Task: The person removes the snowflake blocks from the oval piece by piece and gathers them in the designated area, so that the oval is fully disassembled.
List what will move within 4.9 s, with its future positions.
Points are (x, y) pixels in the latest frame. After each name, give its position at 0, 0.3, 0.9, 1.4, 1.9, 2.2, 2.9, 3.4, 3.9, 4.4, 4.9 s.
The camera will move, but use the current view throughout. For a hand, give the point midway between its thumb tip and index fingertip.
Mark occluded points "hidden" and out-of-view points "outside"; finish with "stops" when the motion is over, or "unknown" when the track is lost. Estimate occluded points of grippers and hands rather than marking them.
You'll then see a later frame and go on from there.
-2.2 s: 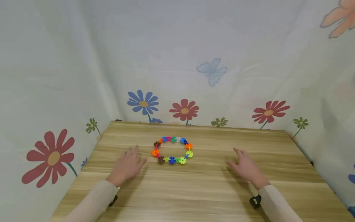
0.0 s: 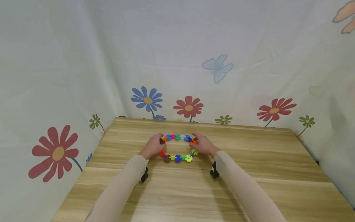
multicolored snowflake block ring: (179, 149) (180, 152) (186, 161) (191, 168) (191, 173) (190, 173) (189, 173) (187, 173) (189, 170) (192, 170) (194, 171)
light blue snowflake block: (187, 138) (188, 141) (193, 148) (196, 152) (194, 153) (193, 154) (192, 154) (191, 153) (193, 149) stops
dark blue snowflake block: (190, 140) (192, 142) (197, 149) (199, 152) (198, 153) (197, 154) (195, 154) (194, 153) (197, 149) stops
orange snowflake block: (195, 142) (196, 144) hidden hidden hidden hidden hidden hidden hidden hidden (205, 147)
left hand: (162, 139) (164, 141) (170, 149) (174, 157) (182, 156) (184, 155) (184, 155) (184, 154) (180, 152) (180, 154) (181, 156)
right hand: (187, 138) (188, 140) (191, 147) (194, 152) (194, 154) (193, 155) (192, 155) (192, 155) (193, 151) stops

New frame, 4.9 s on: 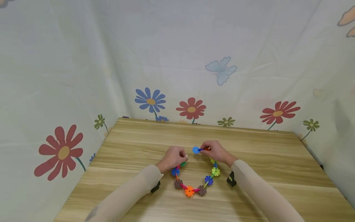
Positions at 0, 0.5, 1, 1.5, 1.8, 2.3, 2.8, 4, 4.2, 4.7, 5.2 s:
light blue snowflake block: (196, 150) (197, 150) (196, 150) (195, 151) (194, 151) (192, 150) (180, 146) (152, 143) (150, 141) (149, 139) (148, 138)
left hand: (183, 157) (186, 152) (191, 148) (191, 149) (190, 149) (189, 148) (176, 144) (150, 142) (148, 140) (147, 138) (146, 137)

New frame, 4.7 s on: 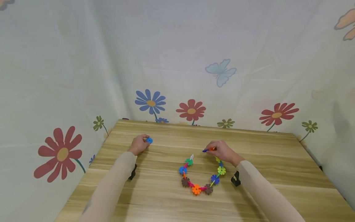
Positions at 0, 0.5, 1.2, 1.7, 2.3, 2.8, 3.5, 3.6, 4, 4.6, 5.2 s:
multicolored snowflake block ring: (202, 172) (202, 172) (202, 172) (201, 172) (200, 173) (199, 173) (197, 173) stops
dark blue snowflake block: (205, 150) (204, 151) (204, 151) (204, 150) (203, 150) (201, 149) (198, 149) (198, 149) (198, 149) (197, 149) (195, 149)
orange snowflake block: (212, 149) (211, 149) (211, 149) (211, 148) (210, 148) (207, 147) (205, 146) (205, 146) (203, 147) (202, 149) (199, 149)
left hand: (147, 139) (146, 138) (145, 137) (157, 140) (181, 147) (190, 149) stops

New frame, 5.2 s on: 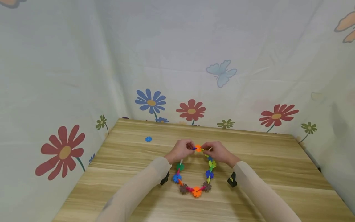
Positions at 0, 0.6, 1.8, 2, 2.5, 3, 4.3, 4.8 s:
dark blue snowflake block: (194, 149) (193, 148) (192, 147) (189, 146) (179, 142) (167, 141) (145, 144) (140, 146)
left hand: (191, 149) (192, 148) (190, 147) (187, 146) (177, 143) (166, 141) (144, 142) (139, 145)

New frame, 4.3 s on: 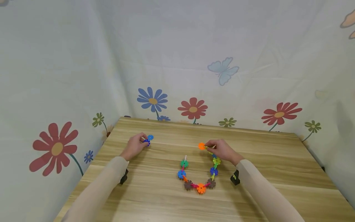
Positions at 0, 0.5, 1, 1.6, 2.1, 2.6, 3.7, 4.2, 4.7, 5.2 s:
orange snowflake block: (202, 146) (202, 146) (202, 146) (201, 146) (201, 146) (200, 146) (198, 147) (196, 147) stops
left hand: (146, 141) (141, 143) (141, 144) (142, 143) (152, 141) (165, 142) (187, 144) (191, 144) stops

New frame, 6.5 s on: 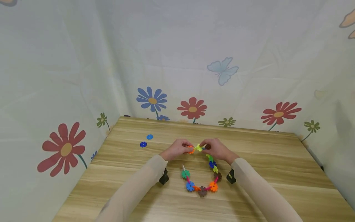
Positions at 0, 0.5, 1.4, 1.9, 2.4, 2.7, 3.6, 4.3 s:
orange snowflake block: (191, 150) (190, 150) (188, 150) (178, 148) (171, 144) (167, 144) (160, 143) (160, 142)
left hand: (190, 148) (189, 149) (187, 148) (177, 145) (170, 143) (166, 143) (159, 144) (159, 142)

